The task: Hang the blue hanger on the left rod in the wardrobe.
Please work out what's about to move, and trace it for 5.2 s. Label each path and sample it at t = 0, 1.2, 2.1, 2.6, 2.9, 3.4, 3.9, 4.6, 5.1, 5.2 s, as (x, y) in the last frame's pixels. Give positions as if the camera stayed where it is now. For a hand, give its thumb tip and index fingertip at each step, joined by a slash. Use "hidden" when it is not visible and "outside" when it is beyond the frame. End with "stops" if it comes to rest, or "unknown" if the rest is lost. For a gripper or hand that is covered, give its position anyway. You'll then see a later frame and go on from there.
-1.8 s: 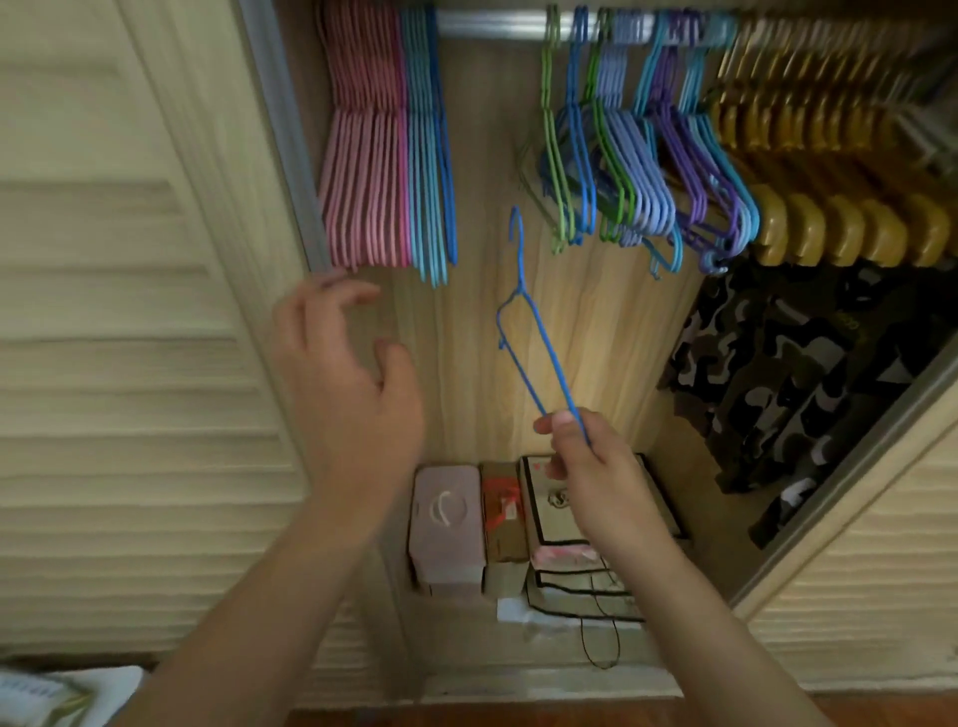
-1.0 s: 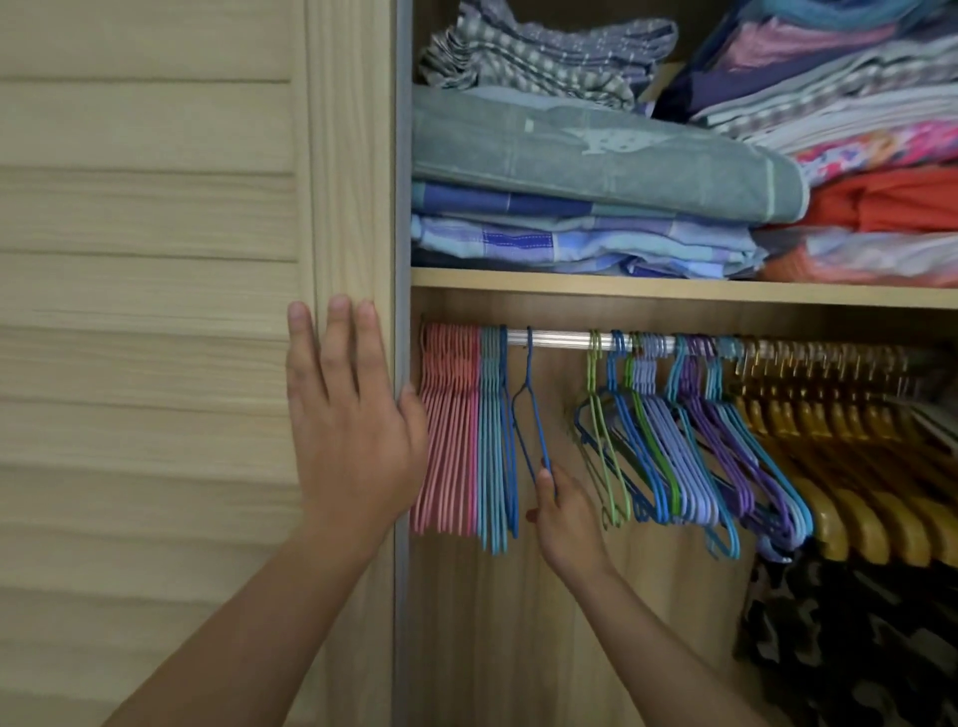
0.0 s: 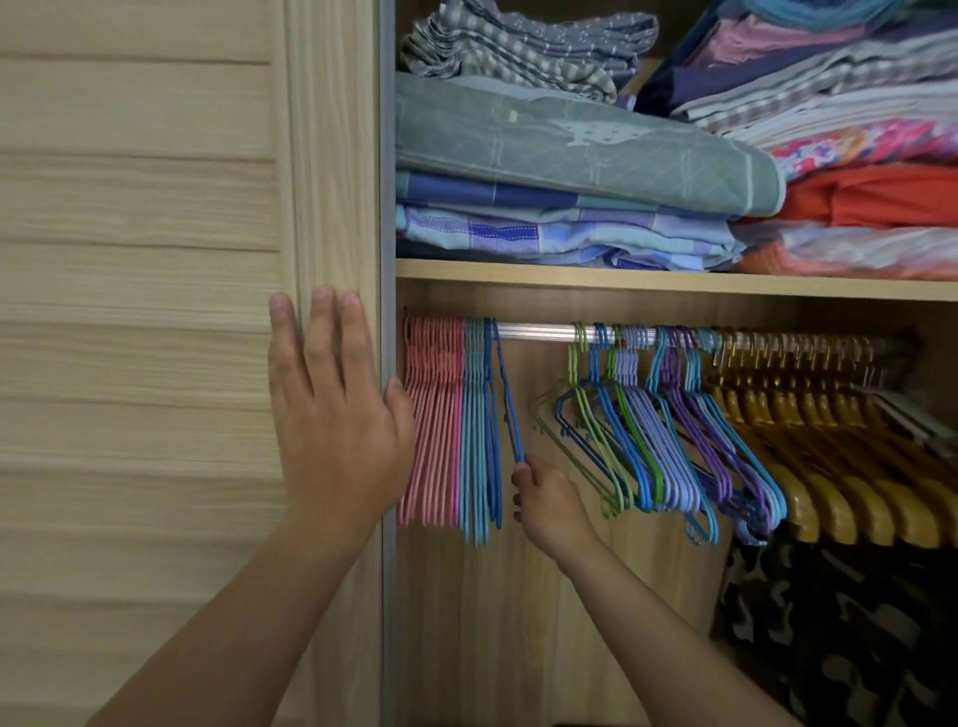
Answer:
blue hanger: (620, 433) (621, 433) (618, 425) (596, 455) outside outside outside outside (591, 537) (587, 483)
left hand: (384, 374)/(331, 295) (381, 386)/(332, 308) (383, 386)/(333, 309) (384, 394)/(335, 320) (392, 599)/(354, 517) outside outside outside (454, 490)/(465, 474) (422, 394)/(419, 349)
right hand: (521, 459)/(505, 477) (662, 496)/(661, 492) (676, 483)/(661, 479) (653, 454)/(648, 451) (700, 721)/outside outside outside outside (653, 608)/(622, 645) (633, 540)/(604, 577)

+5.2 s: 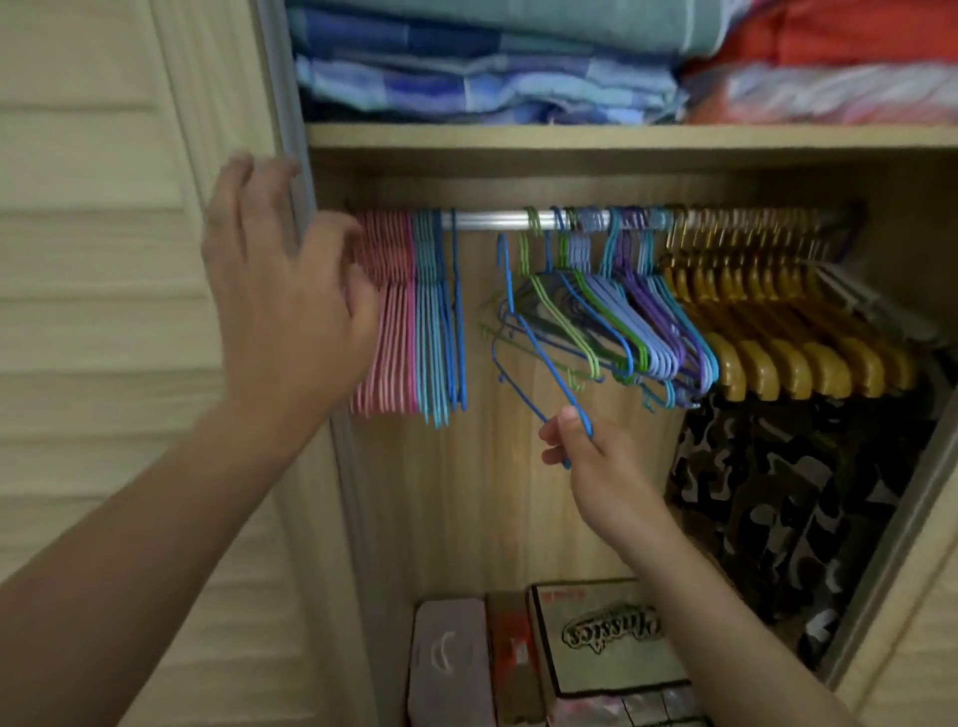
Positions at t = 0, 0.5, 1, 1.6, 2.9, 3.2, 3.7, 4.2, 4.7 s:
blue hanger: (539, 372) (502, 330) (474, 342) stops
blue hanger: (588, 324) (588, 324) (588, 324) (581, 331) outside outside outside outside (486, 679)
left hand: (345, 273)/(338, 227) (306, 234)/(287, 125) (305, 235)/(293, 139) (315, 253)/(329, 188) (353, 508)/(351, 446) outside outside (460, 721)/outside (514, 668)/(518, 667)
right hand: (567, 407)/(542, 441) (498, 330)/(505, 336) (471, 368)/(479, 341) (597, 375)/(613, 374) (582, 663)/(600, 684) (592, 697)/outside (673, 657)/(665, 658) outside outside

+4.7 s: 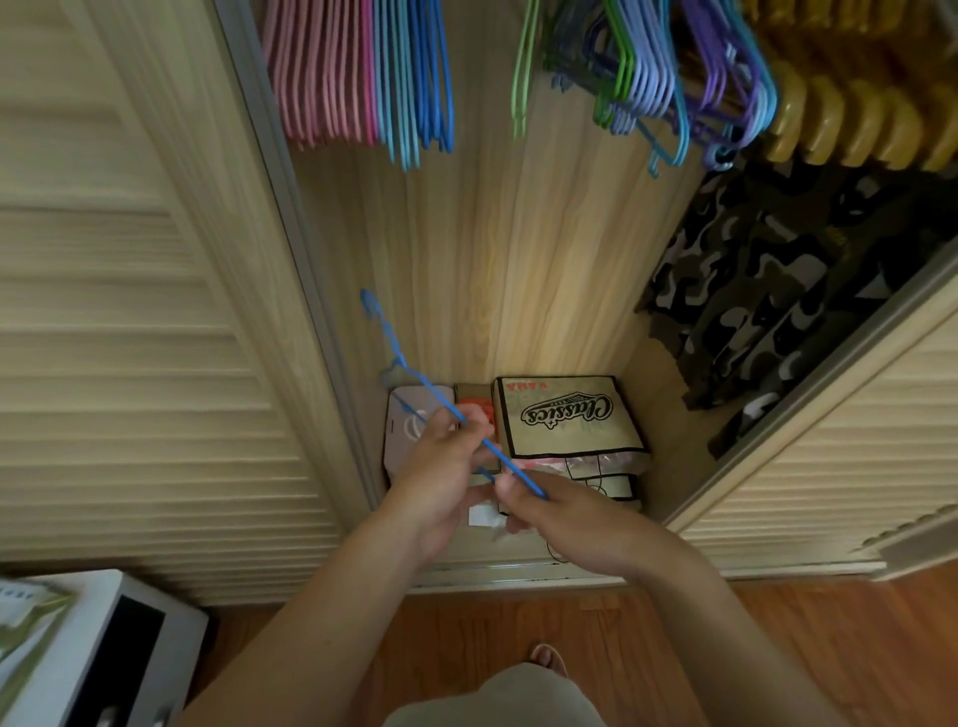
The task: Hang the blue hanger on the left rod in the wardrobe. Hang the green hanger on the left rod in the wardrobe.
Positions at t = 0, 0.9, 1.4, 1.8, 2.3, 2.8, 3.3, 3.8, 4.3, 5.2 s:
blue hanger: (457, 423) (484, 118) outside (446, 11) (441, 17) (441, 17) (441, 17) (441, 17) (441, 17) hidden
light green wire hanger: (521, 67) (521, 67) (521, 67) (521, 67) (521, 67) (542, 31) (533, 22) (498, 74) (481, 306) (528, 470)
left hand: (484, 415)/(488, 415) outside outside outside outside outside outside outside outside (496, 531)/(505, 559)
right hand: (500, 471)/(478, 494) (520, 149)/(511, 253) outside/(460, 27) (457, 21)/(456, 78) (500, 125)/(505, 161) (586, 76)/(578, 59) (612, 42)/(600, 28) outside (538, 147)/(547, 154) (747, 409)/(743, 412)

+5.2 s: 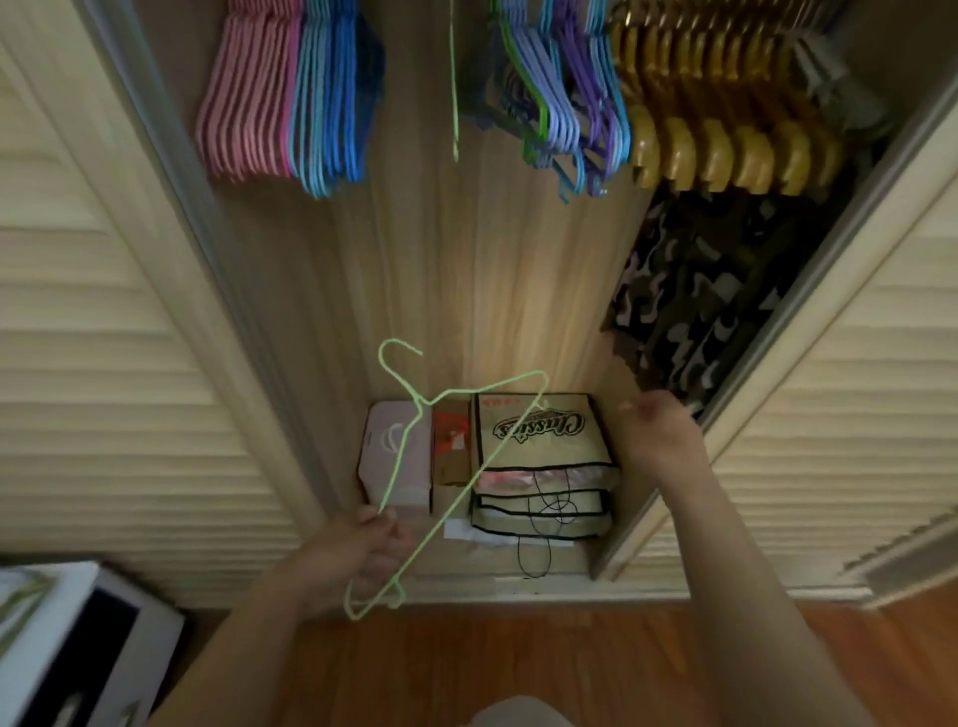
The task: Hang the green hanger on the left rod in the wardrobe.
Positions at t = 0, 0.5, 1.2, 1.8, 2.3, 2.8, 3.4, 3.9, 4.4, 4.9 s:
light green wire hanger: (442, 465) (444, 496) (467, 451) (431, 77) (397, 88) (382, 93) (398, 113) stops
left hand: (396, 514)/(402, 540) (465, 491)/(484, 506) (496, 460)/(507, 471) outside outside outside outside outside outside outside
right hand: (620, 404)/(626, 410) (490, 503)/(464, 514) (495, 481)/(483, 519) (435, 95)/(416, 147) (379, 81)/(375, 119) (334, 83)/(340, 131) (479, 116)/(495, 59) (484, 111)/(502, 68) (484, 119)/(497, 104) (482, 125)/(493, 110)

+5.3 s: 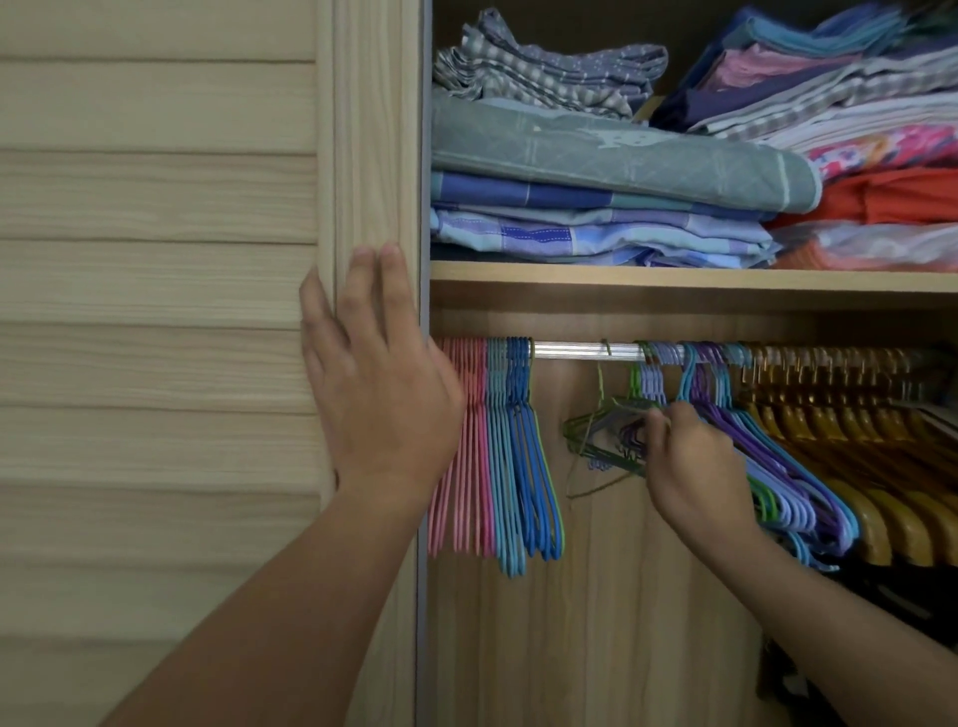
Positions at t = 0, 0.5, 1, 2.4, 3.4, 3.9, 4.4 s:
light green wire hanger: (605, 447) (578, 593) outside (721, 651) (564, 457) (555, 463) (555, 463)
left hand: (423, 340)/(377, 248) (419, 352)/(382, 256) outside (571, 681)/(585, 632) (425, 382)/(367, 294) (423, 396)/(371, 311) (423, 397)/(373, 314)
right hand: (650, 410)/(657, 441) (617, 551)/(616, 544) outside outside (577, 480)/(569, 500) (717, 496)/(718, 472) (718, 488)/(724, 467)

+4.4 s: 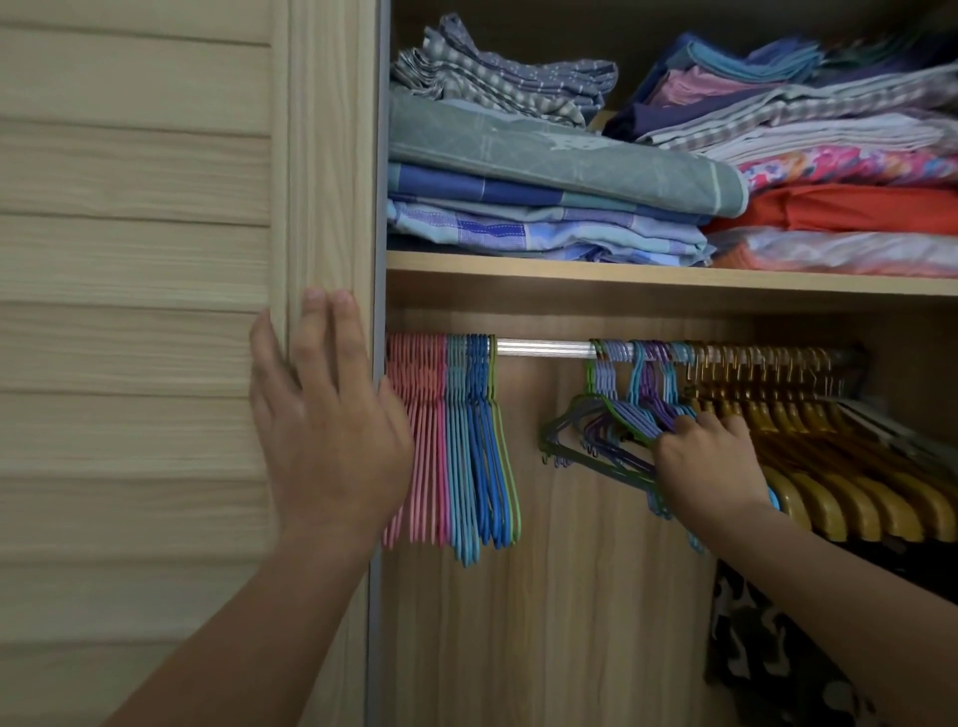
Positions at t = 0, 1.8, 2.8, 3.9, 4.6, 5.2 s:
green plastic hanger: (617, 438) outside outside (594, 387) (522, 427) (523, 436)
green plastic hanger: hidden hidden hidden (669, 372) (669, 372) (647, 382)
left hand: (378, 381)/(326, 297) outside outside (387, 324)/(373, 213) (376, 318)/(385, 239) (377, 326)/(391, 261)
right hand: (661, 472)/(667, 452) outside outside (611, 410)/(599, 444) (528, 468)/(524, 473) (663, 477)/(657, 463)

